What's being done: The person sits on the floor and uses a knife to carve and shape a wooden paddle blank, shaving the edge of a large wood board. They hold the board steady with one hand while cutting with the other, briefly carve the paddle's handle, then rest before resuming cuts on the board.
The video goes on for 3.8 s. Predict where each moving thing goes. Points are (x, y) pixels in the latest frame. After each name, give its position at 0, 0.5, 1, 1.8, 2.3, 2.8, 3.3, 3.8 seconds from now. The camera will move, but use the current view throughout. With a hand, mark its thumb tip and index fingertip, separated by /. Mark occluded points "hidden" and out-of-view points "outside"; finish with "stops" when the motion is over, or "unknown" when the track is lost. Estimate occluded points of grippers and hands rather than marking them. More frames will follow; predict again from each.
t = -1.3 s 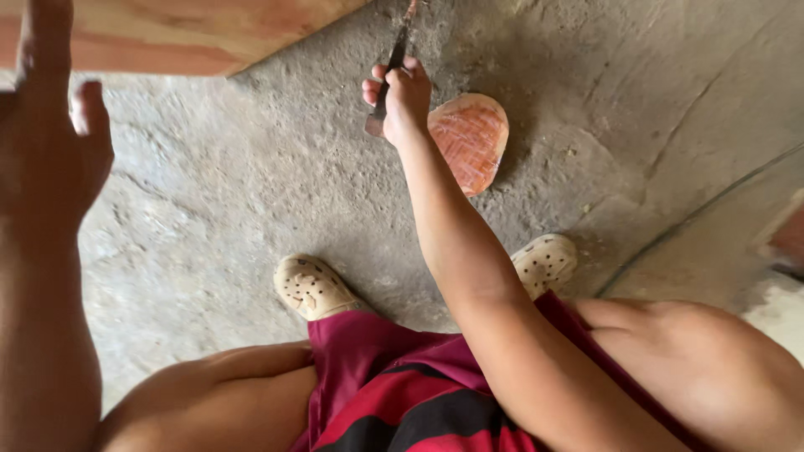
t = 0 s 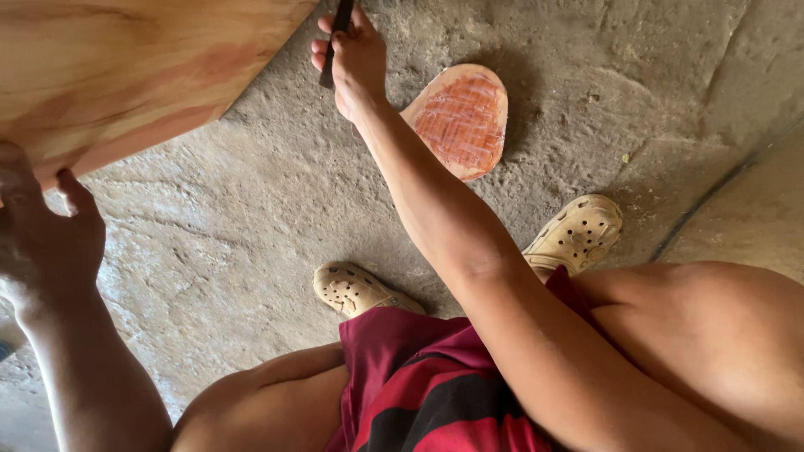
dark metal knife: (338, 31) (341, 35) (299, 70) (310, 73) (325, 51) outside outside outside
reddish wooden paddle: (459, 122) (459, 122) (459, 122) (459, 122) (459, 122) (459, 122) (445, 103) (464, 93)
right hand: (337, 28)/outside (337, 27)/(335, 4) (294, 70)/(299, 51) (306, 78)/(304, 62) (316, 49)/(314, 35) (274, 8)/outside outside outside

